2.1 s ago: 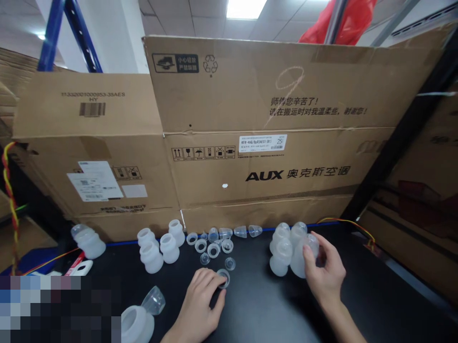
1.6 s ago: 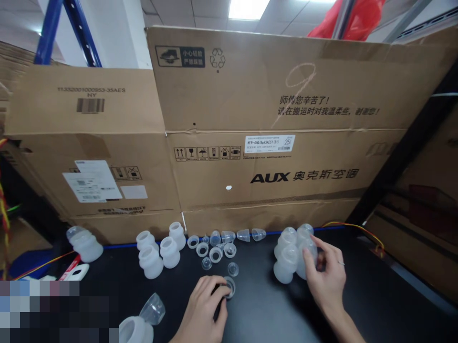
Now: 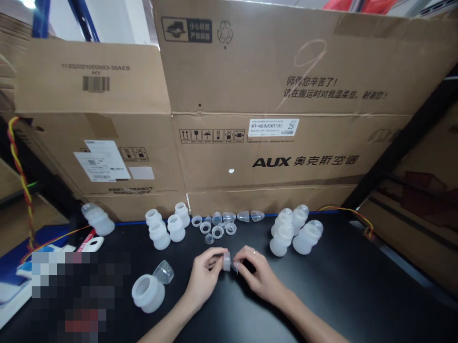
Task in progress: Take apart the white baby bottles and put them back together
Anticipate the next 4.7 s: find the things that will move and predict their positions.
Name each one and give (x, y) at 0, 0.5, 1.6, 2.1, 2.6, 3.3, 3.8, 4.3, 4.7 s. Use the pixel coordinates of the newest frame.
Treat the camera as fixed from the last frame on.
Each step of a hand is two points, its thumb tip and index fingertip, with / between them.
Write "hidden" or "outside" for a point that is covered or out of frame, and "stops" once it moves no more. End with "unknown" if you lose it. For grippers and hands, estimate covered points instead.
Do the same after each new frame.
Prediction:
translucent screw ring: (226, 261) (234, 270) (244, 285) (242, 264) (240, 262) (244, 252) (239, 260) (235, 261) (229, 253)
clear silicone nipple: (235, 265) (236, 268) (242, 283) (238, 256) (238, 258) (244, 244) (238, 254) (234, 256) (230, 249)
white baby bottle body: (176, 229) (176, 229) (176, 229) (176, 229) (179, 232) (224, 265) (233, 275) (232, 272) (229, 264)
left hand: (225, 257)/(227, 253) (234, 275)/(235, 260) (252, 304)/(248, 277) (210, 246)/(200, 231) (188, 234)/(182, 230) (224, 266)/(224, 255) (236, 276)/(236, 260) (240, 280)/(237, 255) (234, 271)/(231, 247)
right hand: (238, 264)/(236, 265) (238, 269)/(234, 257) (234, 283)/(231, 274) (242, 262)/(236, 250) (243, 262)/(235, 254) (250, 253)/(244, 240) (244, 269)/(239, 250) (241, 276)/(234, 249) (250, 269)/(247, 253)

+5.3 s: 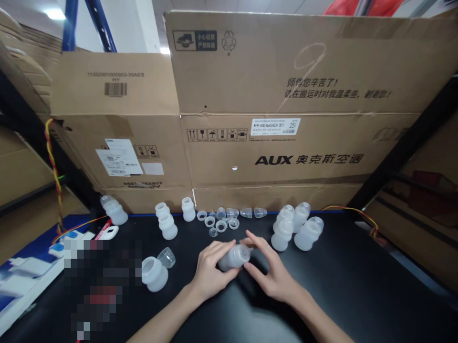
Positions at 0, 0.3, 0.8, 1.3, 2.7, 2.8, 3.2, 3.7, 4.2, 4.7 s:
translucent screw ring: (242, 253) (246, 259) (247, 258) (226, 237) (225, 237) (225, 237) (227, 238) (237, 243) (234, 255) (228, 255)
clear silicone nipple: (245, 252) (253, 261) (238, 245) (226, 233) (225, 233) (225, 234) (227, 235) (243, 241) hidden hidden
white baby bottle body: (230, 259) (232, 259) (236, 258) (225, 247) (225, 247) (225, 247) (226, 248) (225, 252) (220, 261) (214, 263)
clear dome cap: (247, 212) (247, 212) (247, 212) (247, 212) (243, 230) (243, 231) (243, 236) (247, 239) (240, 253) (234, 254)
left hand: (236, 266)/(239, 243) (235, 266)/(239, 249) (233, 262)/(240, 251) (232, 251)/(226, 236) (231, 250)/(226, 239) (231, 251)/(226, 239) (231, 252)/(227, 239) (232, 257)/(230, 237) (229, 270)/(233, 261) (224, 268)/(230, 266)
right hand: (249, 264)/(247, 234) (243, 265)/(247, 258) (243, 252)/(254, 266) (244, 235)/(242, 223) (242, 234)/(241, 223) (242, 235)/(239, 223) (236, 234)/(241, 235) (243, 233)/(242, 236) (235, 250)/(233, 251) (230, 252)/(229, 254)

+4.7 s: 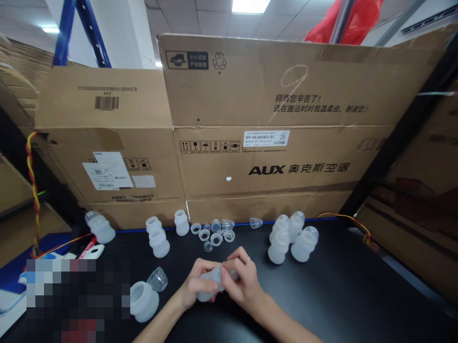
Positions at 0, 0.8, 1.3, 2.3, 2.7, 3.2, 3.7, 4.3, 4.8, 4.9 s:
translucent screw ring: (224, 274) (250, 243) (262, 230) (265, 228) stops
white baby bottle body: (210, 284) (243, 254) (260, 239) stops
clear dome cap: (230, 272) (253, 239) (263, 226) (266, 224) stops
translucent screw ring: (216, 239) (216, 239) (216, 239) (214, 257) (216, 254) (223, 263) (229, 268) (226, 271) (226, 275) (226, 272)
clear silicone nipple: hidden hidden hidden (228, 242) (231, 251) (227, 262) (231, 268) (226, 268) (224, 272) (224, 269)
white baby bottle body: (144, 301) (144, 301) (144, 301) (144, 301) (144, 301) (144, 301) (144, 301) (144, 301) (151, 303) (169, 303)
left hand: (220, 289)/(227, 285) (218, 265)/(219, 249) (216, 263)/(217, 248) (216, 262)/(218, 251) (221, 263)/(213, 268) (225, 266)/(224, 252) (237, 280)/(231, 260) (224, 265)/(217, 250) (167, 281)/(161, 289) (184, 289)/(177, 294)
right hand: (227, 270)/(225, 273) (246, 241)/(252, 229) (258, 235)/(259, 222) (236, 254)/(231, 239) (237, 257)/(230, 250) (231, 267)/(227, 263) (231, 265)/(233, 269) (231, 269)/(223, 261) (229, 272)/(220, 269) (229, 270)/(220, 266)

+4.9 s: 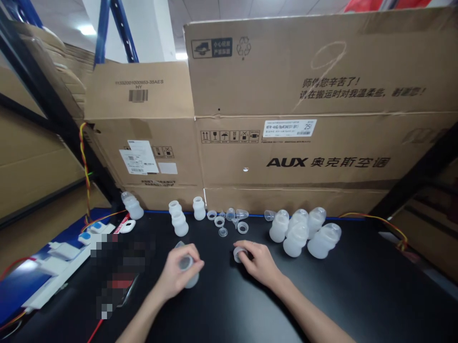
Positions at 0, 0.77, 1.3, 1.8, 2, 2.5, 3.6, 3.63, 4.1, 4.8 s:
translucent screw ring: (239, 254) (239, 243) (239, 248) (240, 246) (240, 245) (250, 256) (226, 228) (226, 228) (214, 224) (213, 233)
clear silicone nipple: (238, 252) (240, 239) (243, 245) (245, 239) (244, 240) (256, 253) (228, 225) (228, 224) (213, 219) (213, 229)
white baby bottle body: (188, 272) (237, 254) (229, 265) (231, 263) (231, 263) (243, 264) (222, 237) (221, 237) (216, 244) (217, 254)
left hand: (202, 262)/(196, 265) (252, 265)/(247, 252) (242, 282)/(238, 269) (245, 277)/(241, 262) (245, 277)/(241, 264) (247, 273)/(246, 264) (233, 238)/(226, 237) (234, 238)/(226, 237) (216, 223)/(210, 217) (212, 224)/(218, 229)
right hand: (242, 253)/(234, 249) (238, 270)/(236, 238) (244, 256)/(239, 234) (252, 249)/(252, 228) (246, 252)/(247, 223) (242, 248)/(258, 262) (249, 219)/(265, 210) (250, 218)/(268, 209) (253, 217)/(277, 211) (254, 219)/(272, 209)

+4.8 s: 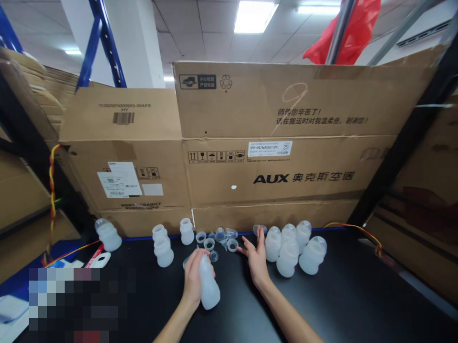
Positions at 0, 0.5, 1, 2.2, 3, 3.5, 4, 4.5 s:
translucent screw ring: (203, 260) (205, 261) (213, 264) (227, 270) (236, 271) (252, 242) (259, 240) (259, 240)
clear silicone nipple: (203, 255) (204, 256) (213, 259) hidden hidden hidden hidden hidden
white baby bottle body: (208, 286) (207, 279) (213, 277) (220, 278) (225, 275) (249, 253) (256, 252) (256, 252)
clear dome cap: (258, 231) (246, 240) (245, 244) (230, 267) (240, 270) (253, 237) (260, 236) (260, 236)
translucent screw ring: (232, 245) (232, 245) (232, 245) (232, 245) (232, 245) (232, 245) (232, 245) (230, 262)
left hand: (202, 250)/(209, 255) (201, 253)/(212, 258) (221, 265)/(220, 257) (230, 291)/(228, 285) (224, 281)/(225, 270) (228, 278)/(225, 258) (213, 263)/(216, 252) (218, 262)/(216, 257)
right hand: (246, 239)/(262, 226) (242, 240)/(247, 238) (239, 245)/(239, 237) (220, 274)/(216, 261) (233, 270)/(234, 266) (246, 252)/(256, 232) (233, 269)/(225, 251) (230, 268)/(225, 259)

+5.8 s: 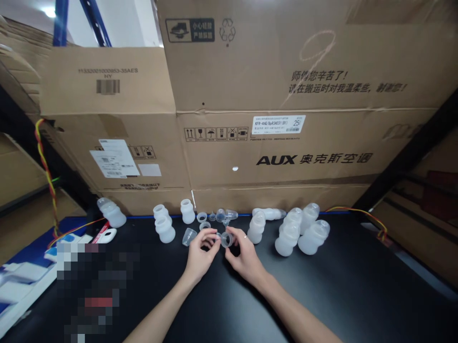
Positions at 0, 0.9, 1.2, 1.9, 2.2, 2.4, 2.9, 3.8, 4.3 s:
clear silicone nipple: (216, 237) (224, 241) (225, 246) (227, 236) (225, 237) (226, 236) (224, 236) (232, 233) (228, 239)
white baby bottle body: (165, 229) (165, 229) (165, 229) (165, 229) (164, 229) (163, 227) (202, 240) (226, 251) (226, 255)
left hand: (221, 239)/(217, 233) (218, 263)/(218, 242) (220, 270)/(221, 247) (198, 232)/(191, 226) (175, 221)/(156, 222) (170, 221)/(157, 223) (207, 241)/(194, 231) (228, 251)/(228, 241) (228, 253)/(231, 243)
right hand: (230, 247)/(227, 229) (226, 252)/(229, 230) (225, 256)/(225, 234) (227, 245)/(229, 231) (226, 246)/(229, 234) (226, 245)/(232, 228) (226, 246)/(231, 231) (235, 244)/(241, 228) (230, 250)/(228, 225)

